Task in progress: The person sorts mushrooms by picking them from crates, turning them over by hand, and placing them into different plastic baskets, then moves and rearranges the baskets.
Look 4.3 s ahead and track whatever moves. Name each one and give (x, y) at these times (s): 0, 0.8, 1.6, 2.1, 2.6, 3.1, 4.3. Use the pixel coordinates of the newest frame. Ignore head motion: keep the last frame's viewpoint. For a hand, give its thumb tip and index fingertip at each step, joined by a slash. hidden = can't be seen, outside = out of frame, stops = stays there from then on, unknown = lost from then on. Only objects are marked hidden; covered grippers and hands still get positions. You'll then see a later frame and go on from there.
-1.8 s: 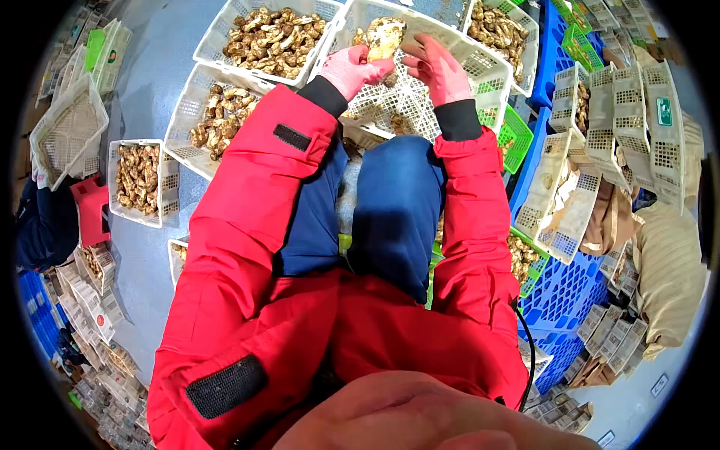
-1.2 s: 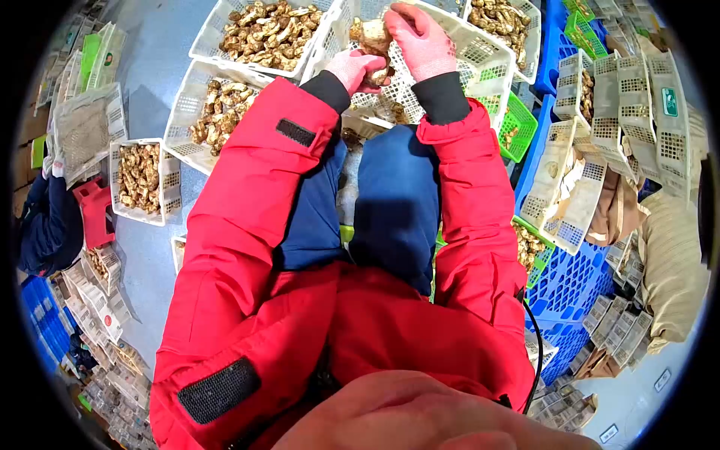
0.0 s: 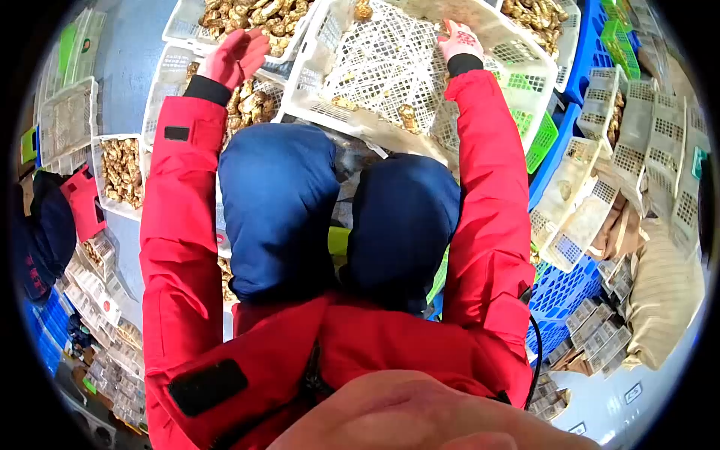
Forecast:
handful of small mushrooms: (441, 28) (490, 71) (497, 109) (499, 228) hidden hidden hidden
brown-capped mushroom with pale stem: (409, 117) (409, 117) (409, 117) (409, 117) (409, 117) (410, 102) (454, 74)
left hand: (238, 32)/(260, 33) outside/(374, 10) (381, 56)/(396, 61) (363, 58)/(382, 65) (396, 82)/(403, 84) (398, 88)/(400, 82) (426, 89)/(439, 105)
right hand: (441, 35)/(449, 22) (495, 63)/(493, 53) (519, 109)/(513, 79) (495, 238)/(498, 217) (500, 221)/(500, 203) (416, 96)/(414, 86) (472, 101)/(469, 50)

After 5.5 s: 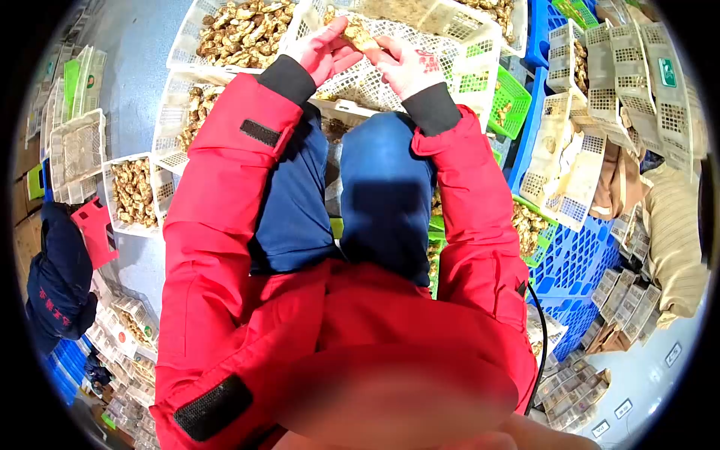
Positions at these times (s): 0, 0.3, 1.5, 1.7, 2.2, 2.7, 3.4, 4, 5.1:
brown-capped mushroom with pale stem: (360, 37) (360, 34) (360, 52) (372, 41) (378, 49) (507, 172) (522, 225) hidden hidden
left hand: (336, 21)/(353, 26) (344, 21)/(358, 21) (347, 26)/(352, 58) (352, 24)/(364, 53) (359, 35)/(362, 41) (328, 30)/(340, 38) (301, 35)/(318, 35) (310, 31)/(324, 39) (293, 14)/(311, 13)
right hand: (372, 57)/(376, 43) (388, 37)/(378, 52) (372, 56)/(370, 39) (393, 43)/(387, 44) (381, 65)/(390, 41) (503, 180)/(493, 172) (520, 229)/(510, 218) (529, 219)/(519, 204) (334, 15)/(336, 13)

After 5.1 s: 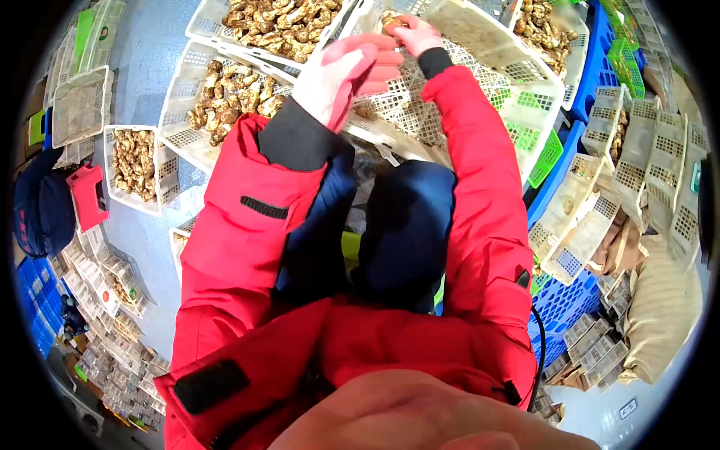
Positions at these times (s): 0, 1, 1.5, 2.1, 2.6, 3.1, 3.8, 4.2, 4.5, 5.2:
large white perforated crate: (450, 84) (450, 84) (450, 84) (450, 84) (450, 84) (450, 84) (450, 84) (450, 84) (450, 84) (467, 28)
small round-capped mushroom: (390, 20) (418, 64) (420, 76) (541, 135) hidden hidden hidden hidden hidden hidden
small white-stemmed mushroom: hidden (399, 107) (401, 115) (542, 167) (546, 177) (546, 197) (540, 199) (532, 184) hidden hidden
left hand: (370, 47)/(390, 45) (409, 82)/(418, 93) (418, 94)/(424, 106) (406, 75)/(411, 85) (423, 81)/(420, 89) (419, 82)/(417, 89) (414, 77)/(418, 87) (406, 74)/(414, 84) (410, 73)/(417, 82) (181, 135)/(203, 117)
right hand: (397, 27)/(399, 24) (466, 81)/(432, 76) (448, 90)/(428, 75) (558, 150)/(547, 139) (561, 176)/(550, 166) (557, 201)/(564, 183) (553, 195)/(556, 175) (546, 178)/(544, 170) (555, 178)/(552, 172) (544, 122)/(549, 121)

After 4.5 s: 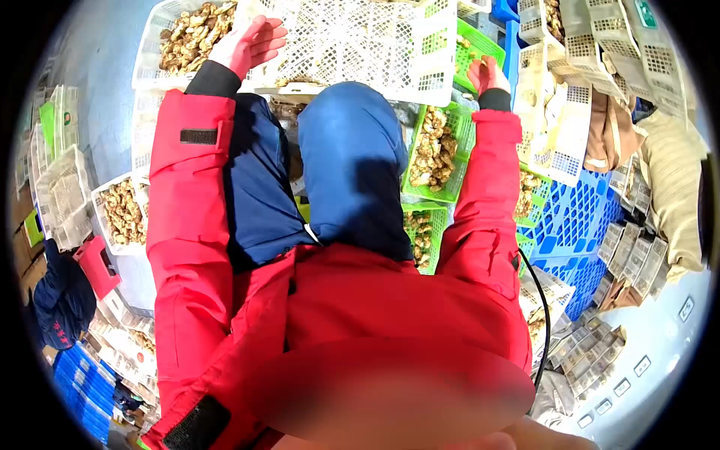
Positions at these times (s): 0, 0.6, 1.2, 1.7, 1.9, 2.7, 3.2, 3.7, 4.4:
large white perforated crate: (351, 43) outside (324, 4) outside stops
left hand: (260, 17)/(279, 23) (133, 142)/(147, 126) (161, 164)/(175, 154) unknown
right hand: (487, 62)/(483, 59) (440, 12)/(449, 12) outside unknown

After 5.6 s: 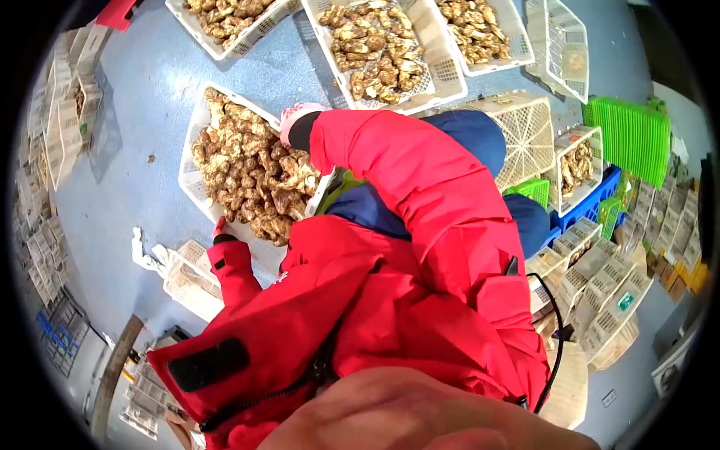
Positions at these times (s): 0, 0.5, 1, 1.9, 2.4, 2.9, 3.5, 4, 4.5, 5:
white crate heaped with mushrooms: (254, 166) (254, 179) (496, 174) (534, 244) stops
long mottled mushroom: hidden hidden hidden hidden hidden (526, 255) (514, 235) (517, 235) (526, 246) (523, 243)
left hand: (221, 216)/(227, 211) (165, 205)/(166, 194) outside (549, 141)/(542, 141) (523, 230)/(519, 225) (533, 243)/(535, 237) (525, 227)/(525, 222) (528, 229)/(528, 220) (528, 239)/(537, 224) (529, 241)/(535, 229)
right hand: (287, 136)/(293, 129) (335, 191)/(342, 174) (557, 198)/(558, 178) (545, 240)/(545, 233) (515, 227)/(525, 222) (523, 266)/(533, 254) (538, 249)/(536, 235) (525, 246)/(519, 230) (521, 259)/(536, 245) (538, 260)/(536, 243)

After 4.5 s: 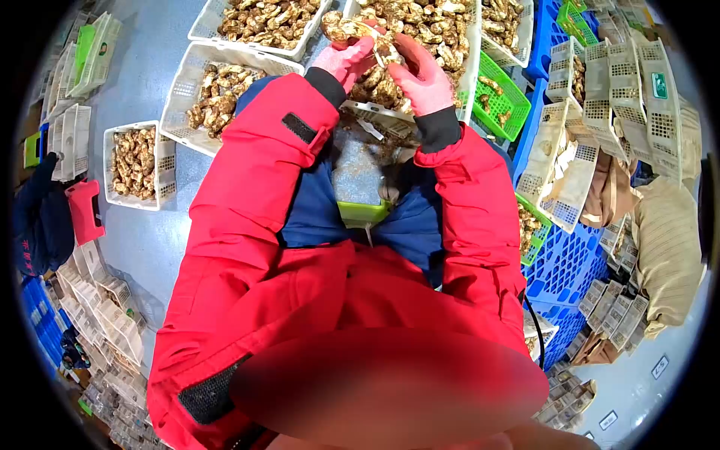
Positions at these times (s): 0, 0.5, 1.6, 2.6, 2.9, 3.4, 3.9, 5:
large brown-capped mushroom: (344, 27) (350, 27) (385, 47) (390, 63) (389, 55) (391, 58) (394, 74) (383, 59)
left hand: (371, 42)/(372, 25) (370, 41)/(381, 32) (368, 41)/(391, 57) (384, 65)/(393, 71) (377, 54)/(393, 61) (381, 46)/(410, 87) (382, 51)/(383, 81) (375, 44)/(399, 63)
right hand: (393, 67)/(399, 40) (431, 51)/(416, 45) (384, 63)/(396, 28) (405, 50)/(401, 44) (420, 41)/(406, 38) (406, 44)/(392, 46) (406, 52)/(401, 74) (398, 48)/(388, 33)

